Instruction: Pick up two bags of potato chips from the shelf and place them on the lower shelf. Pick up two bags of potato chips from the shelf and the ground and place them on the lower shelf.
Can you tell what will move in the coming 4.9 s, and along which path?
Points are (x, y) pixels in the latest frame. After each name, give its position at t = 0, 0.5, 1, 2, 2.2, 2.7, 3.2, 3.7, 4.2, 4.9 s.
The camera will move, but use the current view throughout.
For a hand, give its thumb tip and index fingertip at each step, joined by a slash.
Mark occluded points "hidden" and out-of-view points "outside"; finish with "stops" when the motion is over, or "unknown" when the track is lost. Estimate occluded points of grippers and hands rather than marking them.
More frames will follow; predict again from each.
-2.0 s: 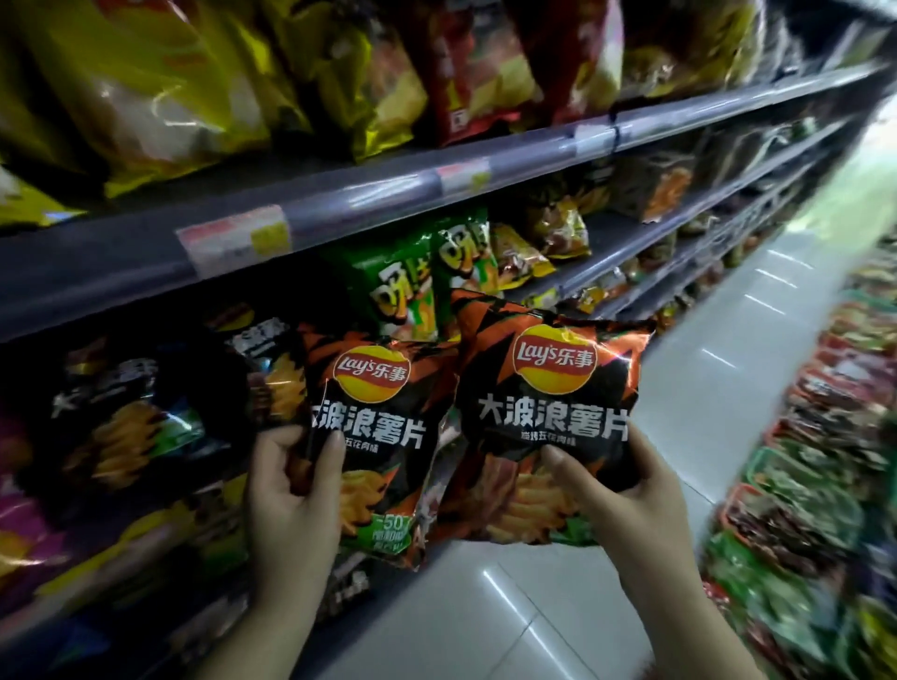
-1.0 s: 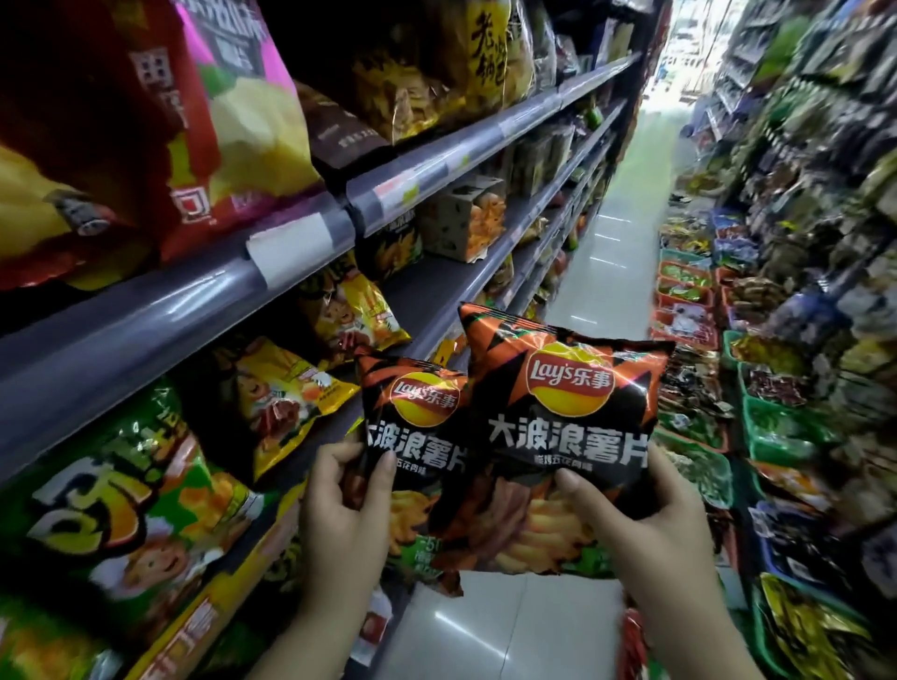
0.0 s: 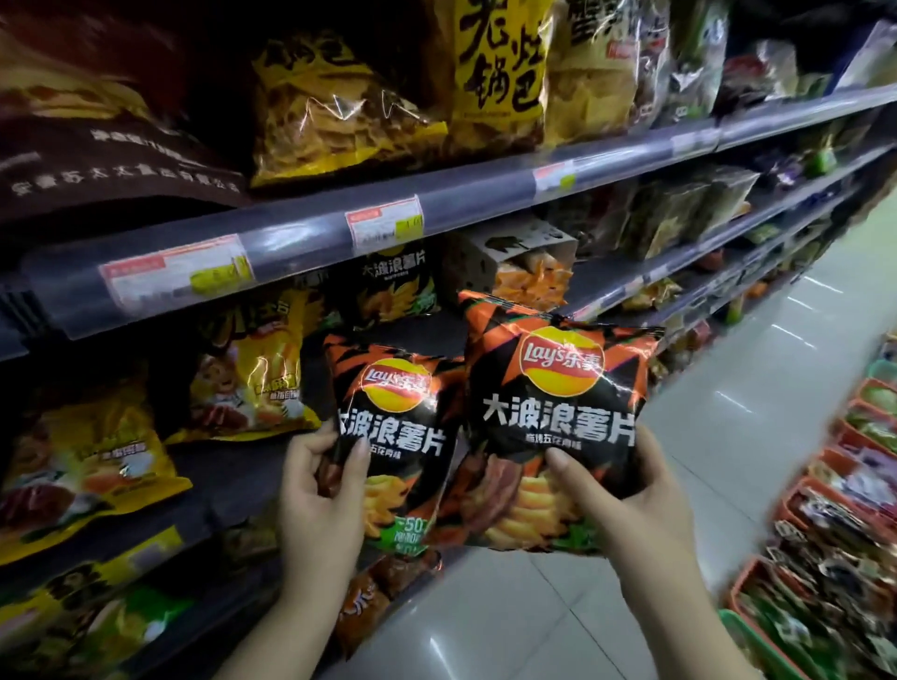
black and orange Lay's chip bag: (388, 442) (376, 340) (346, 340) (359, 323) (359, 323) hidden hidden hidden hidden hidden
black and orange Lay's chip bag: (549, 425) (496, 310) (423, 311) (442, 290) (442, 290) hidden hidden hidden hidden hidden
left hand: (366, 446)/(355, 443) (353, 341)/(339, 337) (328, 338)/(287, 333) (346, 370)/(315, 358) (310, 439)/(289, 419) outside unknown
right hand: (550, 467)/(578, 416) (501, 321)/(512, 301) (429, 300)/(444, 275) (427, 308)/(426, 289) (368, 363)/(356, 342) outside unknown

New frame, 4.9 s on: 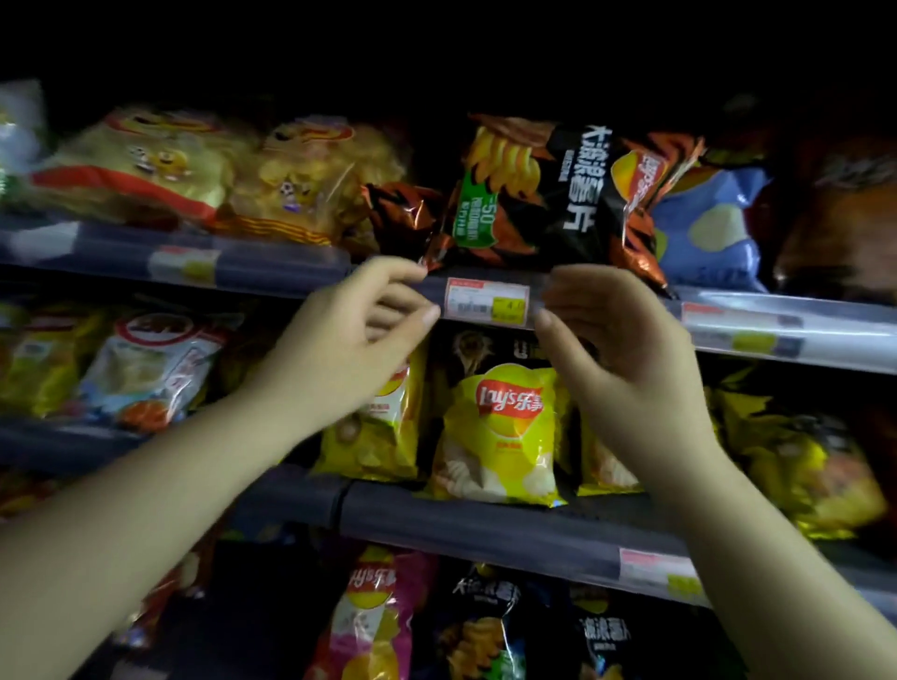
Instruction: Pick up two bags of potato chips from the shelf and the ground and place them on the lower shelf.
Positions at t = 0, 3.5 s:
black and orange Lay's chip bag: (406, 219) (248, 505)
left hand: (430, 311)/(432, 270) (82, 544)/(96, 520)
right hand: (537, 311)/(549, 279) (378, 618)/(420, 521)

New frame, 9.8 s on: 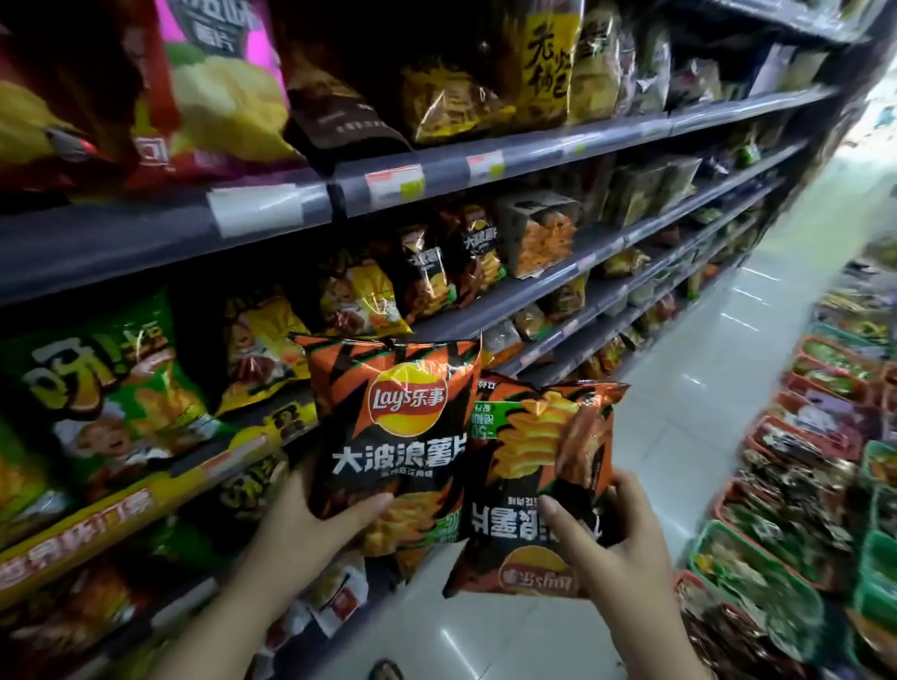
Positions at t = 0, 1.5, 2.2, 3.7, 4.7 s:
black and orange Lay's chip bag: (395, 443) (411, 285) (433, 275) stops
black and orange Lay's chip bag: (537, 488) (493, 248) (509, 247) (519, 244) (498, 247)
left hand: (382, 509)/(356, 454) (440, 269)/(409, 269) (470, 253)/(426, 231) (514, 255)/(488, 265) (494, 286)/(471, 242)
right hand: (537, 509)/(560, 476) (494, 243)/(503, 232) (517, 248)/(520, 234) (536, 240)/(554, 229) (500, 282)/(503, 219)

